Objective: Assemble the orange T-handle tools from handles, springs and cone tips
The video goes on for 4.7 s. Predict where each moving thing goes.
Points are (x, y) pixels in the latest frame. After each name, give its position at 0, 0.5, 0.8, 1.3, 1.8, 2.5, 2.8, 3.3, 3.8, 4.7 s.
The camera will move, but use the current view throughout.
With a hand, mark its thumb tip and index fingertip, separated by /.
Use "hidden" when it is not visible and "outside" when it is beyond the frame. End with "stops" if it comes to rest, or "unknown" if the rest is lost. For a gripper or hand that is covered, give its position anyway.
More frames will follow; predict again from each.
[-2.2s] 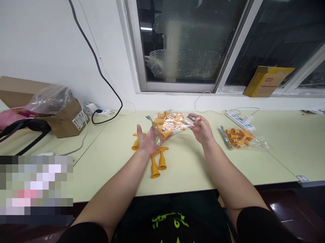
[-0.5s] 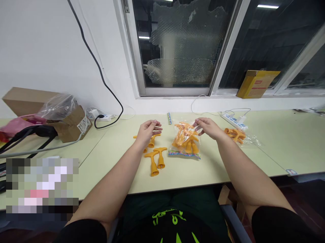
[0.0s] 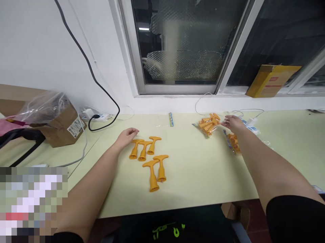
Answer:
clear plastic bag with blue header: (158, 120) (158, 120) (157, 117) (164, 113) (161, 142) (165, 137) (165, 136) (162, 132) (164, 135) (165, 138)
orange T-handle tool: (161, 168) (161, 168) (161, 168) (161, 168) (161, 168) (161, 168) (161, 168) (161, 172) (184, 145) (178, 150)
left hand: (138, 132)/(138, 133) (141, 130)/(144, 125) (142, 128)/(144, 129) (162, 120)/(163, 116) (179, 143)/(181, 138) (166, 145)/(169, 141) (158, 138)/(159, 137) (163, 139)/(167, 140) (166, 142)/(170, 141) (174, 149)/(179, 149)
right hand: (225, 118)/(227, 117) (208, 126)/(211, 125) (200, 134)/(204, 135) (186, 146)/(182, 136) (179, 145)/(180, 135) (179, 144)/(183, 135) (180, 142)/(185, 136) (164, 173)/(157, 173) (179, 146)/(179, 137) (176, 149)/(176, 146)

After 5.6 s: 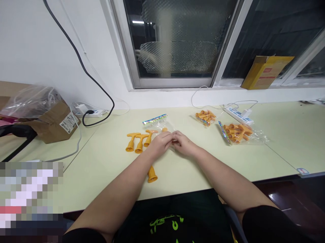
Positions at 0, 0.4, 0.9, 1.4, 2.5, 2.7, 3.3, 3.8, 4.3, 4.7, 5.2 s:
clear plastic bag with blue header: (159, 127) (161, 127) (165, 127) (169, 129) (170, 130) (170, 130) (170, 130) (171, 129) (168, 127) (167, 128) (167, 129)
orange T-handle tool: (166, 132) (166, 129) (171, 128) (170, 130) (170, 126) stops
orange T-handle tool: (149, 138) (149, 138) (149, 138) (149, 138) (151, 134) (156, 127) (189, 143) (181, 136) (171, 134) (173, 130) (171, 129)
left hand: (172, 140)/(177, 141) (172, 141)/(177, 142) (164, 141)/(171, 132) (166, 140)/(173, 136) (148, 136)/(153, 132) (154, 130)/(153, 127) (170, 138)/(168, 133) (166, 136)/(167, 133) (167, 138)/(170, 133) (164, 136)/(168, 132) (167, 138)/(172, 135)
right hand: (173, 144)/(168, 141) (172, 140)/(170, 137) (175, 139)/(173, 137) (176, 138)/(173, 136) (175, 139)/(171, 139) (178, 133)/(177, 127) (194, 126)/(188, 132) (184, 141)/(178, 137) (174, 139)/(169, 133) (179, 140)/(174, 135) (175, 136)/(174, 134)

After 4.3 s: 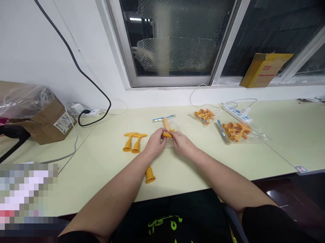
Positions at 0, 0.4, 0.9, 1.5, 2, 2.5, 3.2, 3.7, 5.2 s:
orange T-handle tool: (169, 134) (171, 130) (169, 129) (171, 124) (171, 124) (171, 124) (171, 124) hidden hidden
orange T-handle tool: (137, 144) (137, 144) (137, 144) (141, 137) (143, 128) (176, 136) (181, 133) (174, 131) (171, 129)
left hand: (165, 138)/(168, 133) (163, 135)/(166, 132) (166, 138)/(171, 135) (148, 138)/(146, 132) (145, 130)/(146, 124) (170, 143)/(172, 147) (165, 137)/(166, 131) (163, 135)/(165, 131) (164, 137)/(169, 133)
right hand: (173, 139)/(167, 133) (178, 139)/(172, 134) (174, 136)/(172, 134) (174, 140)/(173, 135) (177, 132)/(175, 132) (176, 133)/(172, 130) (192, 135)/(186, 134) (179, 136)/(174, 132) (168, 139)/(166, 138)

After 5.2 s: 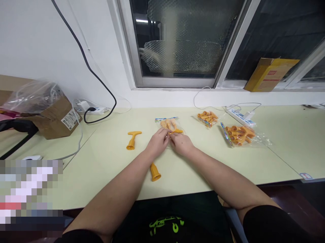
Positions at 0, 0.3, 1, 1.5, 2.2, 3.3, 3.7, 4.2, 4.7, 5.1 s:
orange T-handle tool: (132, 140) (132, 140) (137, 132) (180, 133) (182, 133) (174, 130) (173, 128) (172, 126) (173, 130) hidden
left hand: (167, 137)/(172, 133) (167, 136)/(170, 132) (137, 136)/(137, 130) (172, 139)/(173, 139) (165, 136)/(166, 132) (167, 138)/(171, 130) (167, 138)/(171, 131) (171, 142)/(176, 137) (170, 143)/(176, 138) (171, 143)/(177, 141)
right hand: (171, 139)/(169, 138) (171, 140)/(167, 137) (174, 140)/(170, 141) (178, 132)/(174, 133) (188, 137)/(181, 135) (176, 138)/(170, 132) (175, 136)/(170, 131) (175, 138)/(172, 135) (174, 135)/(174, 133) (172, 139)/(170, 137)

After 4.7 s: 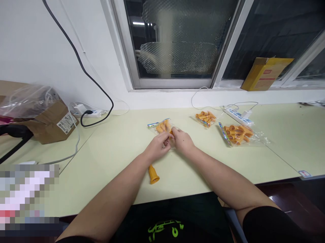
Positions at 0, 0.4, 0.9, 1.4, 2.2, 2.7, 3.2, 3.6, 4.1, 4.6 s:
clear plastic bag with blue header: (162, 128) (163, 128) (168, 128) (171, 129) (165, 139) (166, 138) (165, 140) (165, 140) (162, 139) (160, 139)
left hand: (168, 144)/(174, 140) (169, 145)/(175, 143) (166, 144)/(172, 141) (166, 145)/(172, 144) (159, 137)/(156, 130) (159, 136)/(156, 131) (163, 142)/(161, 131) (164, 142)/(161, 130) (162, 140)/(158, 129) (154, 139)/(157, 130)
right hand: (172, 136)/(173, 134) (170, 140)/(168, 138) (175, 139)/(172, 135) (178, 138)/(176, 135) (172, 145)/(167, 139) (178, 136)/(178, 133) (178, 137)/(175, 133) (173, 140)/(170, 135) (176, 137)/(173, 133) (162, 179)/(152, 171)

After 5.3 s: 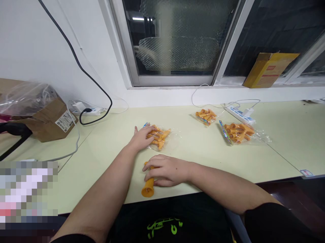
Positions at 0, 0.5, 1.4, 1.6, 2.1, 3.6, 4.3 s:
clear plastic bag with blue header: (158, 137) (151, 136) (149, 135) (150, 137) (151, 139) (159, 141) (162, 132)
orange T-handle tool: (149, 182) (185, 130) (173, 139) (175, 140) (174, 141) (164, 143) hidden
left hand: (151, 137)/(158, 131) (166, 139)/(170, 135) (166, 138)/(168, 131) (170, 141)/(173, 136) (171, 143)/(176, 139) (170, 152)/(170, 132) (163, 134)/(164, 126)
right hand: (153, 186)/(147, 182) (182, 123)/(181, 125) (176, 143)/(166, 136) (173, 139)/(170, 137) (174, 142)/(170, 135) (168, 138)/(168, 137) (191, 119)/(186, 119)

